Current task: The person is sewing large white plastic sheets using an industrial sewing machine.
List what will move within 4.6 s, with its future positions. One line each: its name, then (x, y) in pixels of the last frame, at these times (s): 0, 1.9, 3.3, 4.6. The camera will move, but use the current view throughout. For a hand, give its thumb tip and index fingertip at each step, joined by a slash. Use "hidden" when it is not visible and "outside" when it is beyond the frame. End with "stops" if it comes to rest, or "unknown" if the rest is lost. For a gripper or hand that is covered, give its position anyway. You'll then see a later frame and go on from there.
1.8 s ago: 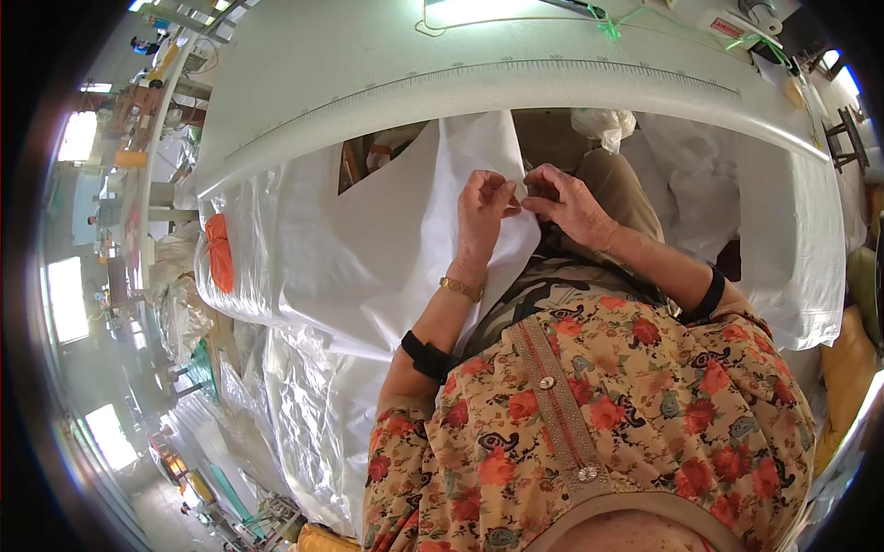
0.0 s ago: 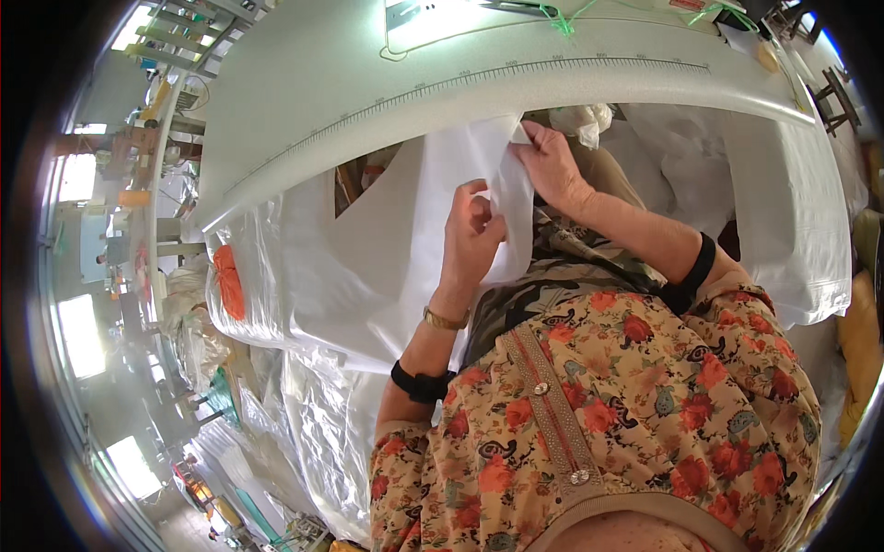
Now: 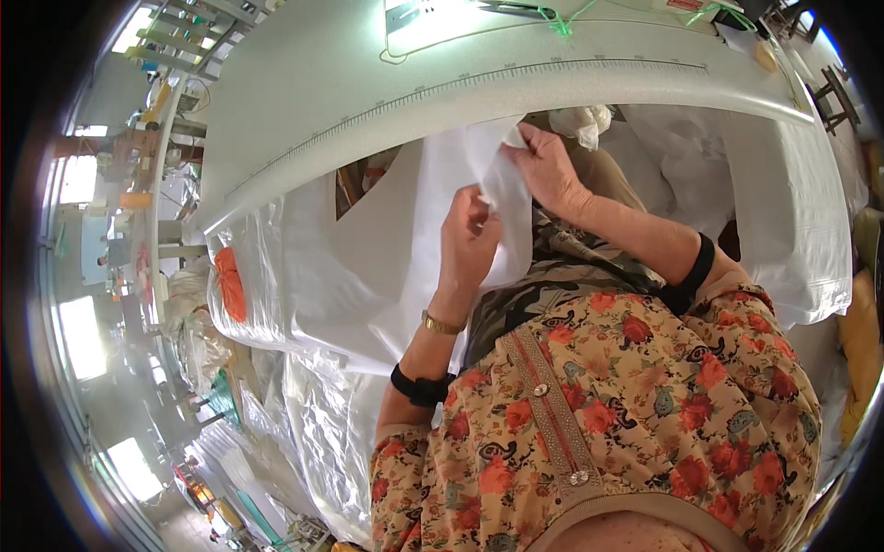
white woven plastic sack: (407, 255) (294, 387) (384, 223) (339, 228)
right hand: (503, 149)/(497, 148) (605, 326)/(608, 289) (314, 103)/(298, 97) (328, 102)/(306, 97)

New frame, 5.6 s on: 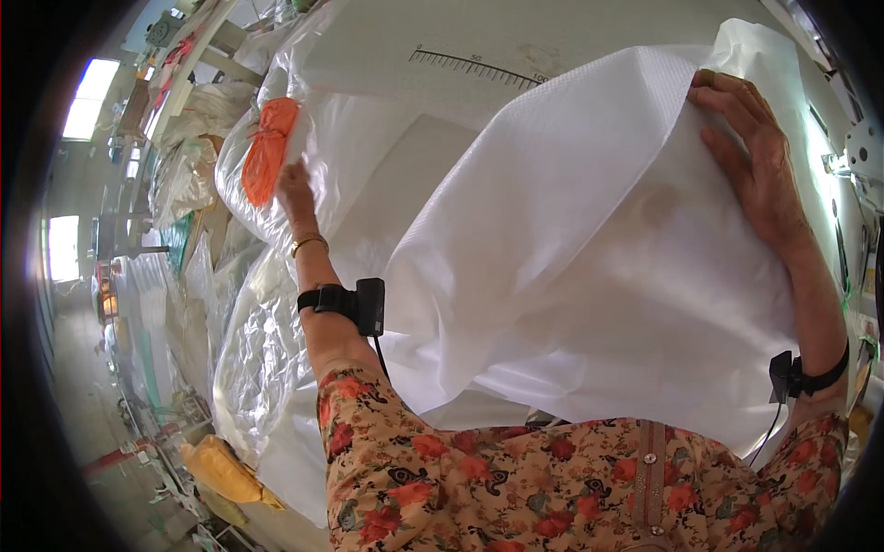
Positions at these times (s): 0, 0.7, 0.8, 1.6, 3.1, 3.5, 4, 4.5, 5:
white woven plastic sack: (580, 262) (591, 263) (590, 264) (611, 275) (787, 524) stops
clear plastic liner sheet: (345, 172) (324, 189) (324, 190) (342, 180) (713, 500) (709, 495) (771, 525) (735, 500) (763, 540)
left hand: (295, 163)/(298, 180) (254, 156)/(256, 167) (254, 157)/(255, 168) (334, 211)/(340, 211) (420, 90)/(362, 142) (828, 308)/(850, 253) (851, 344)/(842, 334) (854, 328)/(831, 334) (849, 348)/(832, 352)
right hand: (713, 129)/(701, 95) (712, 131)/(693, 91) (713, 135)/(690, 90) (708, 119)/(694, 87) (827, 299)/(819, 303) (844, 319)/(831, 327) (849, 353)/(821, 327) (756, 397)/(754, 368) (858, 364)/(813, 356)

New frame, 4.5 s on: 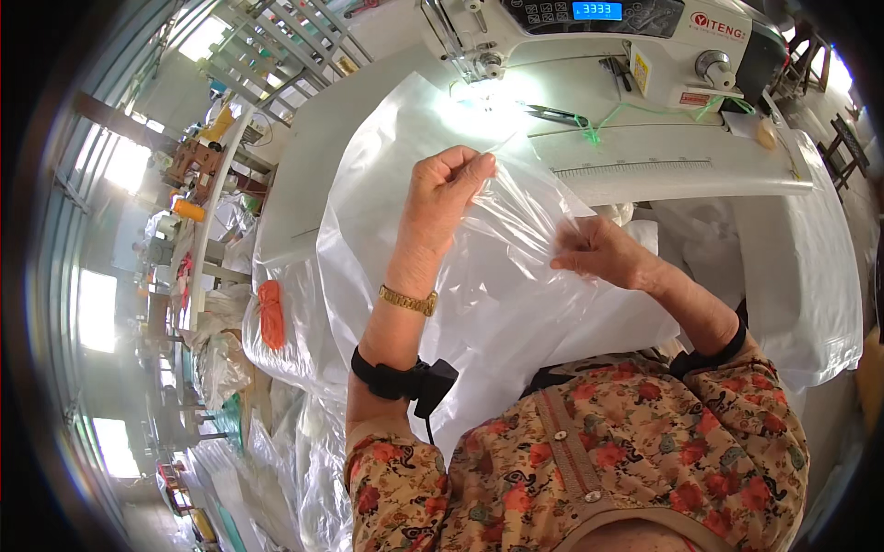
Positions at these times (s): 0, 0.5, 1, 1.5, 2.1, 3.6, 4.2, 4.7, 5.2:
white woven plastic sack: (511, 304) (511, 304) (511, 304) (511, 304) (511, 304) (486, 237) (491, 255) (512, 278) (501, 297)
clear plastic liner sheet: (456, 324) (470, 330) (472, 329) (474, 328) (455, 322) (466, 284) (467, 300) (480, 330) (473, 342)
left hand: (494, 157)/(489, 183) (506, 167)/(500, 187) (498, 160)/(493, 178) (499, 152)/(501, 180) (425, 110)/(421, 133) (428, 97)/(419, 100) (448, 105)/(431, 95) (490, 115)/(473, 104) (499, 122)/(503, 140)
right hand: (550, 269)/(553, 254) (522, 159)/(523, 202) (517, 192)/(514, 192) (533, 199)/(531, 225) (596, 321)/(599, 304) (525, 183)/(512, 171) (580, 265)/(584, 254) (498, 131)/(518, 149) (523, 169)/(515, 124)

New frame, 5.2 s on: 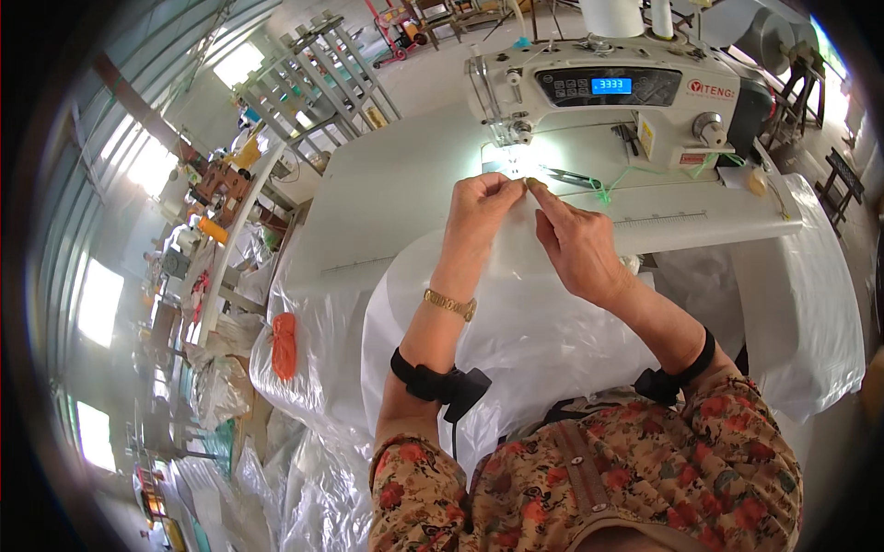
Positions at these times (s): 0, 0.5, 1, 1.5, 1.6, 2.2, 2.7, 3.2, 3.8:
white woven plastic sack: (518, 331) (516, 327) (538, 307) (536, 310) (531, 305) (515, 304) (511, 293) (502, 300) (506, 322)
clear plastic liner sheet: (490, 373) (493, 375) (509, 360) (514, 356) (511, 350) (484, 349) (480, 333) (438, 337) (424, 405)
left hand: (523, 180)/(525, 196) (519, 177)/(508, 190) (520, 173)/(515, 181) (521, 192)/(514, 192) (536, 208)/(524, 191) (506, 210)/(510, 183) (507, 203)/(509, 180) (522, 364)/(524, 324) outside
right hand: (542, 221)/(536, 183) (545, 244)/(542, 222) (539, 182)/(532, 179) (528, 194)/(529, 183) (527, 193)/(532, 185) (516, 204)/(523, 196) (529, 195)/(528, 185) (528, 176)/(525, 162) (534, 225)/(536, 219)

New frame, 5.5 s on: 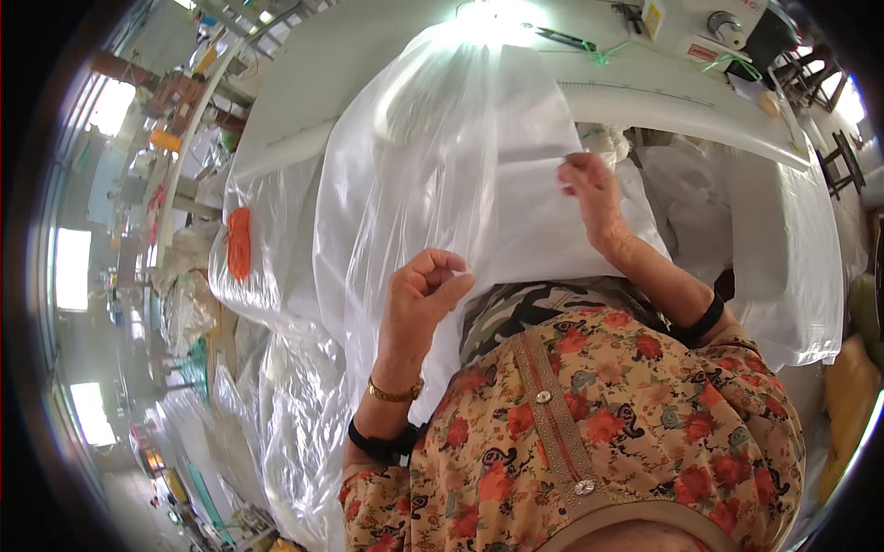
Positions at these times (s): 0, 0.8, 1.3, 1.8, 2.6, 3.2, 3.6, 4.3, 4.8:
white woven plastic sack: (477, 193) (475, 200) (454, 225) (429, 236) (444, 208) (438, 204) (447, 174) (404, 132) (417, 101)
clear plastic liner sheet: (394, 262) (388, 276) (383, 295) (372, 317) (376, 295) (372, 287) (373, 259) (382, 254) (389, 218)
left hand: (472, 275)/(467, 275) (519, 291)/(517, 298) (547, 303)/(537, 306) (517, 307)/(504, 317) (537, 314)/(532, 312) (567, 308)/(559, 304) (551, 287)/(544, 284) (546, 190)/(539, 190) (527, 196)/(519, 197)
right hand: (560, 172)/(560, 166) (576, 280)/(579, 276) (563, 353)/(576, 332) (547, 193)/(541, 205) (517, 46)/(532, 58) (524, 91)/(525, 64) (516, 89)/(512, 87) (510, 71)/(509, 66) (512, 87)/(515, 78)

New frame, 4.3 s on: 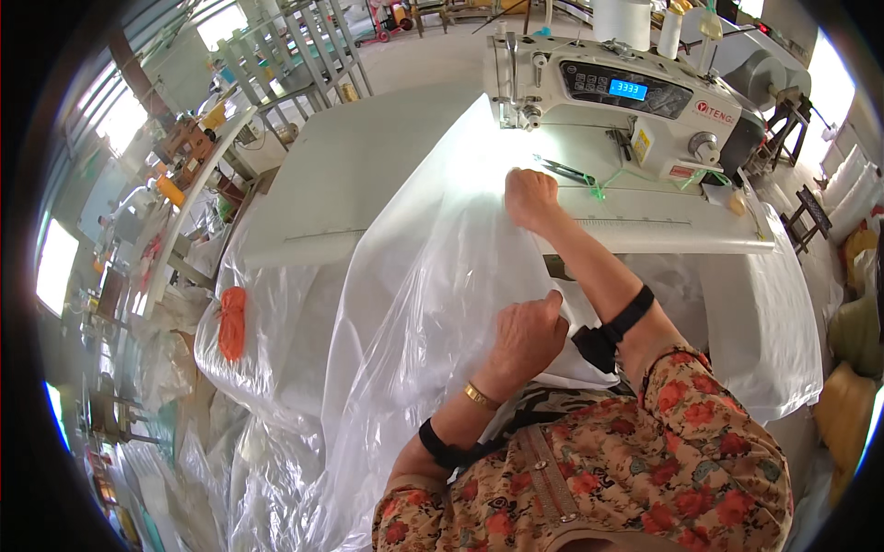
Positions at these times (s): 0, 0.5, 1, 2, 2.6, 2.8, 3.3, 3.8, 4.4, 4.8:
white woven plastic sack: (428, 255) (442, 228) (438, 225) (427, 245) (431, 214) (424, 215) (429, 212) (429, 198) (426, 198) (448, 219)
clear plastic liner sheet: (401, 366) (411, 335) (420, 334) (405, 352) (411, 321) (406, 330) (412, 331) (409, 315) (402, 316) (408, 341)
left hand: (553, 315)/(548, 315) (537, 320)/(530, 322) (557, 309)/(550, 310) (548, 315)/(543, 314) (524, 297)/(521, 297) (532, 287)/(528, 286) (552, 298)/(547, 289) (531, 277)/(526, 269) (542, 247)/(529, 231) (517, 359)/(499, 336)
right hand: (519, 199)/(518, 194) (521, 216)/(523, 207) (518, 195)/(523, 196) (525, 187)/(522, 190) (514, 186)/(506, 184) (517, 189)/(517, 181) (534, 230)/(533, 217) (518, 214)/(517, 211) (512, 182)/(522, 173) (566, 290)/(570, 284)

